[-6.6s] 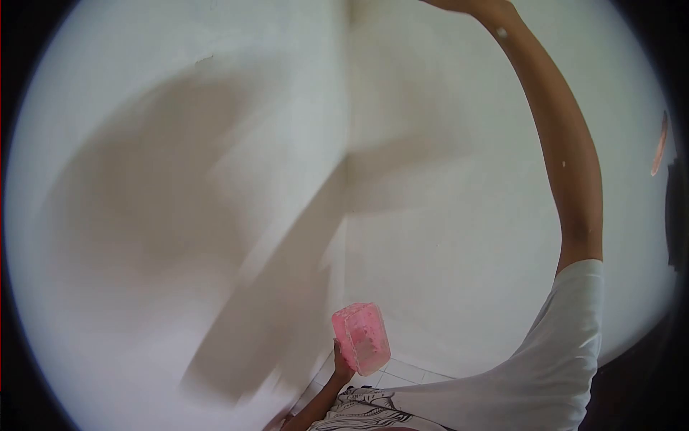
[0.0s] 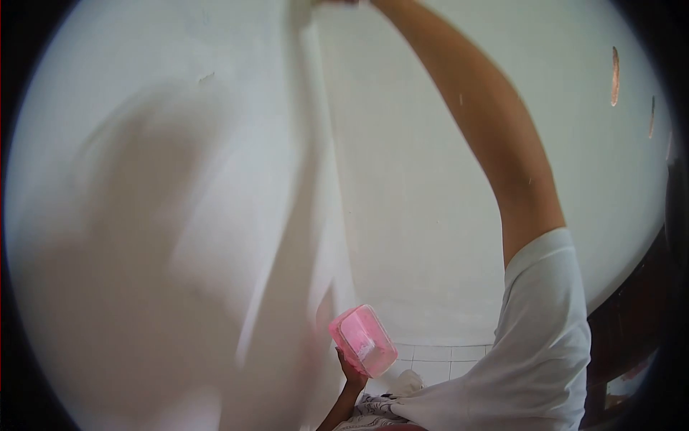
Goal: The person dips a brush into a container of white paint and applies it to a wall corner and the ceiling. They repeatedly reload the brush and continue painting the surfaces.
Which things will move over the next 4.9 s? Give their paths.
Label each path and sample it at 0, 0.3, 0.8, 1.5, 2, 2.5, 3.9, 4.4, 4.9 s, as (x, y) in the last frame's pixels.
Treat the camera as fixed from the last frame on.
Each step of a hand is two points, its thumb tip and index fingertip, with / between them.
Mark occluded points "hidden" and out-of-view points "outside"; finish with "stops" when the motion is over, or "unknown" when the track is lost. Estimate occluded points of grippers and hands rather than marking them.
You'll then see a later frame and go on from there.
pink plastic paint container: (363, 340) (363, 340) (350, 326) (336, 319) (331, 330) (323, 325) (316, 328) (348, 323) (350, 322)
blue-handled paintbrush: hidden (369, 235) (416, 308) (351, 333) (356, 340) (359, 331) (360, 321) (365, 330) (365, 330)
left hand: (336, 348)/(350, 334) (335, 348)/(350, 335) (327, 328)/(351, 317) (312, 329)/(329, 319) (304, 344)/(314, 331) (297, 342)/(309, 325) (298, 345)/(309, 327) (317, 334)/(345, 315) (325, 329)/(350, 315)
right hand: (321, 25)/(328, 22) (375, 247)/(373, 244) (426, 320)/(418, 301) (370, 337)/(359, 330) (369, 336)/(358, 332) (375, 329)/(365, 324) (389, 329)/(373, 323) (389, 332)/(380, 333) (390, 333)/(380, 332)

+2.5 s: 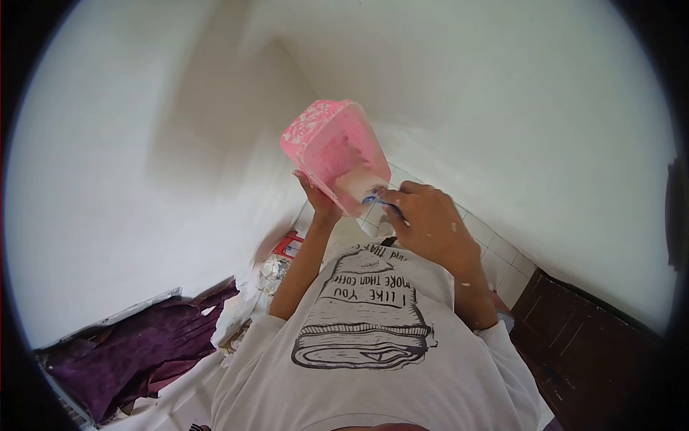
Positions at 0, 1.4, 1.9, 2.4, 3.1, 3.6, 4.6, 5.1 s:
pink plastic paint container: (335, 154) (324, 154) (366, 169) (370, 168) (347, 162) (334, 169) (331, 183) (363, 206)
blue-handled paintbrush: (372, 197) (379, 196) (381, 202) (382, 199) (380, 198) (373, 207) (378, 224) (385, 231)
left hand: (290, 171)/(318, 146) (291, 176)/(317, 149) (318, 171)/(366, 157) (331, 167)/(374, 156) (309, 173)/(338, 151) (303, 186)/(319, 159) (306, 205)/(319, 172) (333, 220)/(350, 188)
right hand: (395, 207)/(386, 190) (412, 228)/(395, 210) (412, 221)/(399, 215) (412, 220)/(400, 211) (407, 213)/(393, 205) (399, 217)/(387, 206) (400, 242)/(392, 226) (407, 257)/(405, 238)

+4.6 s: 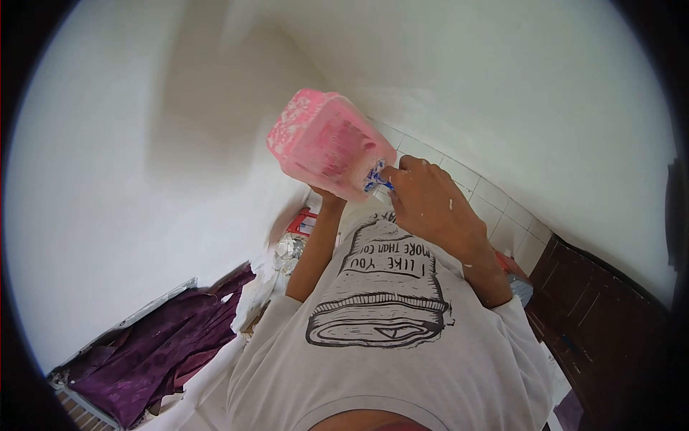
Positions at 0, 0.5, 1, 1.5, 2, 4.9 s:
pink plastic paint container: (328, 144) (361, 163) (368, 171) (337, 159) (330, 141) (291, 150)
blue-handled paintbrush: (375, 177) (377, 177) (387, 197) (377, 193) (354, 136) hidden
left hand: (303, 168)/(317, 136) (330, 179)/(347, 146) (324, 188)/(356, 156) (302, 180)/(328, 152) (289, 153)/(318, 130) (258, 153)/(288, 137)
right hand: (401, 194)/(390, 178) (405, 205)/(400, 184) (406, 206)/(404, 192) (393, 200)/(392, 188) (383, 159)/(376, 136) unknown

